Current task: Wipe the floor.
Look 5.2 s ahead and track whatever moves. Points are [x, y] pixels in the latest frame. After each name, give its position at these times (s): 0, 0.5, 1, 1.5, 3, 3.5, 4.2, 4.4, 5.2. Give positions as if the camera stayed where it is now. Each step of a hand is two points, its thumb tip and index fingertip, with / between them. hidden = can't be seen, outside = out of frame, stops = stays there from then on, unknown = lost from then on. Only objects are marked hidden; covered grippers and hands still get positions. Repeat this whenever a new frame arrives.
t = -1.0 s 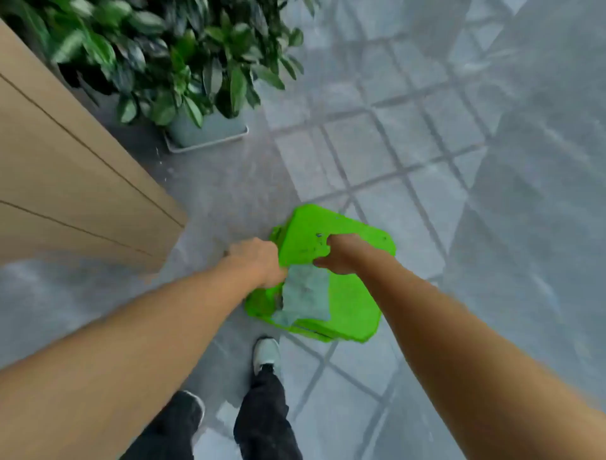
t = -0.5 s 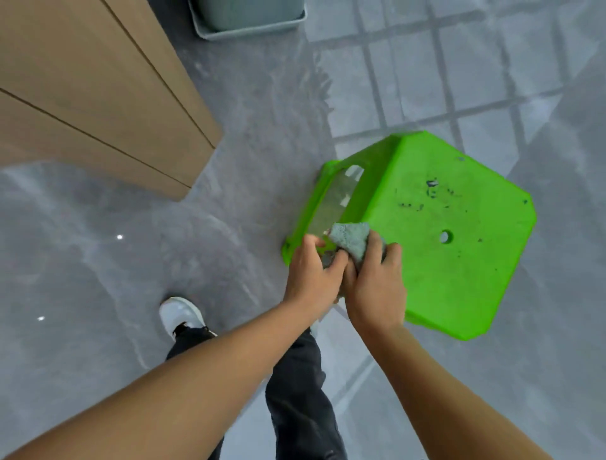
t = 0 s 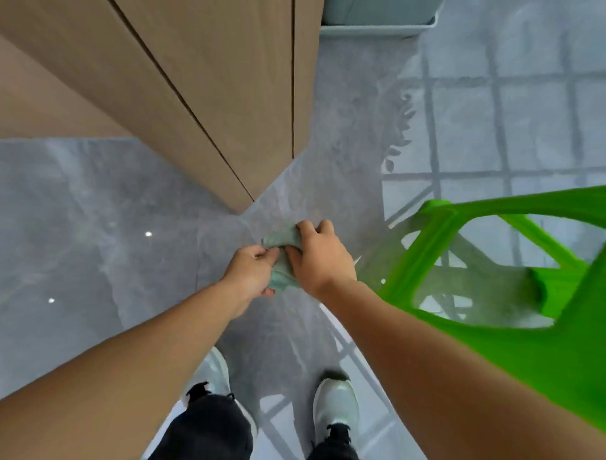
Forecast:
light green rag: [282, 256] [278, 199] [255, 223] [285, 182] [205, 227] [152, 180] [99, 156] [64, 157] [115, 155]
left hand: [278, 246]/[284, 257] [250, 225]/[249, 220] [250, 270]/[193, 249] [250, 271]/[195, 250] [185, 272]/[142, 266] [132, 240]/[97, 259] stops
right hand: [288, 241]/[302, 233] [293, 194]/[293, 176] [241, 255]/[251, 215] [262, 207]/[291, 173] [203, 265]/[195, 225] [143, 218]/[146, 172] [79, 195]/[89, 146] [53, 200]/[50, 151] [128, 187]/[117, 158]

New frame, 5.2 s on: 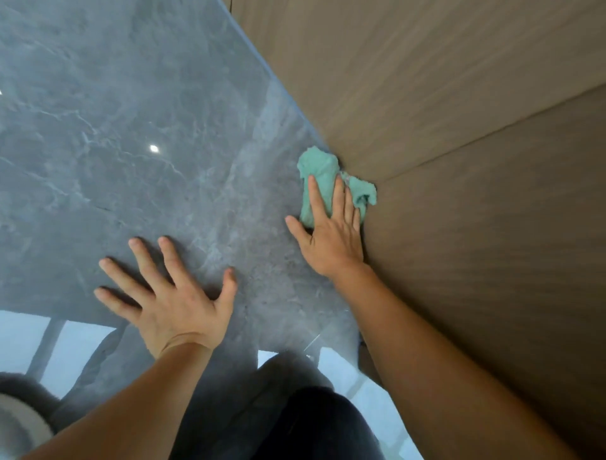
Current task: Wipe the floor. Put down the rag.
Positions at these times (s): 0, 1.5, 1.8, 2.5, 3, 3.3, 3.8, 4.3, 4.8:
light green rag: [329, 186] [337, 407] [439, 400] [476, 399] [383, 417] [350, 428] [376, 453] hidden hidden
left hand: [226, 272]/[157, 242] [269, 372]/[213, 320] [284, 397]/[227, 346] [299, 433]/[236, 359] [298, 430]/[245, 368] [333, 432]/[307, 422] outside/[368, 433] unknown
right hand: [291, 217]/[314, 178] outside/[317, 402] [407, 419]/[416, 378] [447, 402]/[450, 373] [342, 454]/[339, 410] [395, 436]/[401, 412] [408, 457]/[403, 447] unknown

